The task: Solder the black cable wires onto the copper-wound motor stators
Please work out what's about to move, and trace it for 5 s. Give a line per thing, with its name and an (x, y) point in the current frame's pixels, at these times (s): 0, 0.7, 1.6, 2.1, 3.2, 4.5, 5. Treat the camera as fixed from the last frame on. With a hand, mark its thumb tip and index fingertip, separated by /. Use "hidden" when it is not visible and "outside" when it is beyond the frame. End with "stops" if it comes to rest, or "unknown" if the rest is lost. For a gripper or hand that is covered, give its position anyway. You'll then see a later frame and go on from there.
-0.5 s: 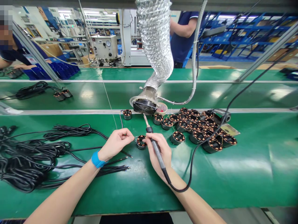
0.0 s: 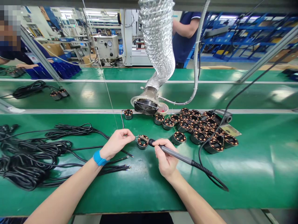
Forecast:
gray soldering iron: (168, 151) (166, 150) (168, 150) (149, 142) (148, 145) (166, 149) (169, 149)
right hand: (156, 146)/(154, 145) (154, 146)/(151, 145) (157, 145)/(153, 144) (144, 139)/(140, 132) (143, 141)/(139, 134) (154, 144)/(150, 144) (158, 143)/(154, 143)

